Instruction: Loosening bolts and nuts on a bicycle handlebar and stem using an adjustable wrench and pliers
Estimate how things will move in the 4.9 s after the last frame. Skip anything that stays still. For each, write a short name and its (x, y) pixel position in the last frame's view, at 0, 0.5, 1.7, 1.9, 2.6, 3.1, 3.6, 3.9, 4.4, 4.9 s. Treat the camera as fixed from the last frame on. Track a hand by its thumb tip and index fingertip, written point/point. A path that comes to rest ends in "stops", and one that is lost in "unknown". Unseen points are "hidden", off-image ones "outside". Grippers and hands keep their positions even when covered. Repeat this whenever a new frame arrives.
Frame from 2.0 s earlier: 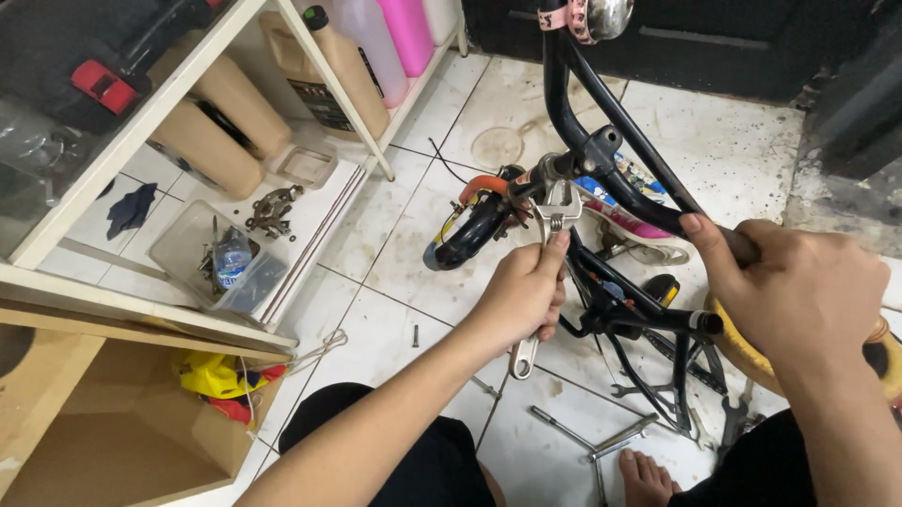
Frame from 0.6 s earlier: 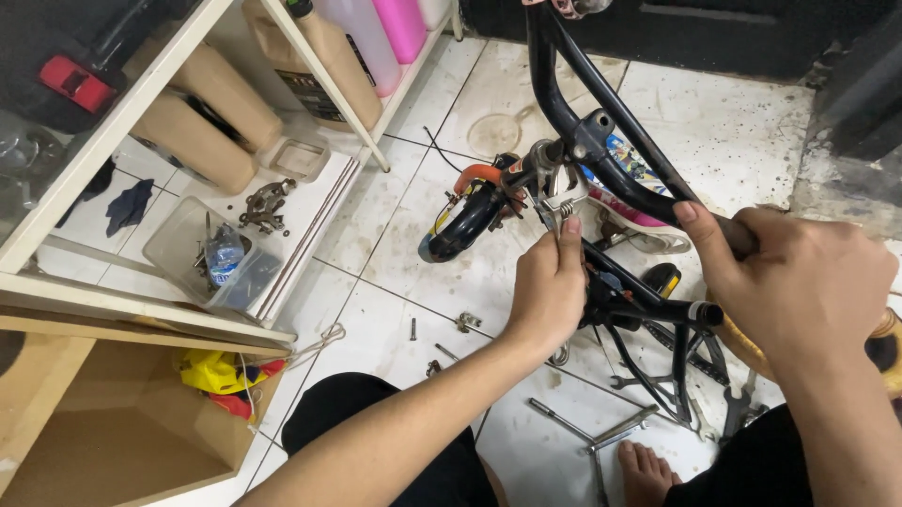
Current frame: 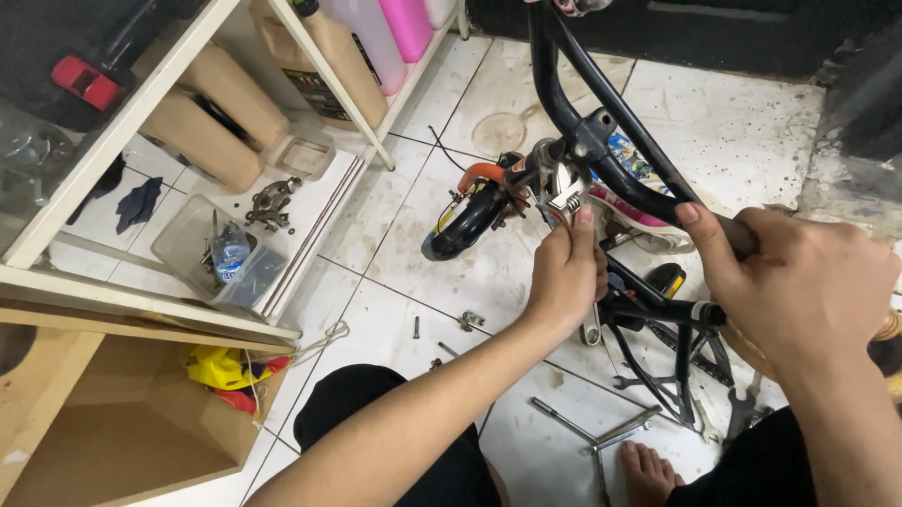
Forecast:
silver adjustable wrench: (574, 214) (573, 205) (570, 208) (571, 208) (574, 212) (552, 212) (549, 210) (538, 200) (535, 204) (566, 220)
left hand: (585, 211)/(592, 252) (585, 201)/(596, 243) (584, 203)/(589, 252) (586, 202)/(592, 249) (591, 208)/(594, 252) (567, 214)/(561, 253) (558, 220)/(563, 233) (543, 215)/(547, 217) (542, 212)/(538, 246) (580, 228)/(581, 257)

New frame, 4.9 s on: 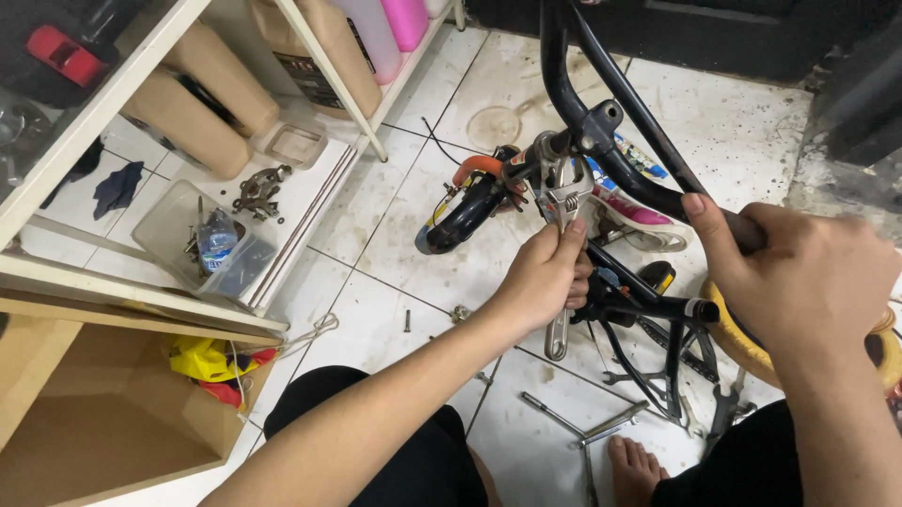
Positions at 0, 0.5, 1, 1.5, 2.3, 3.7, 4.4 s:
silver adjustable wrench: (567, 215) (575, 213) (575, 209) (573, 205) (580, 217) (575, 216) (571, 196)
left hand: (580, 224)/(580, 254) (590, 220)/(592, 252) (593, 209)/(597, 243) (589, 206)/(588, 244) (592, 220)/(600, 252) (583, 215)/(597, 253) (581, 196)/(590, 234)

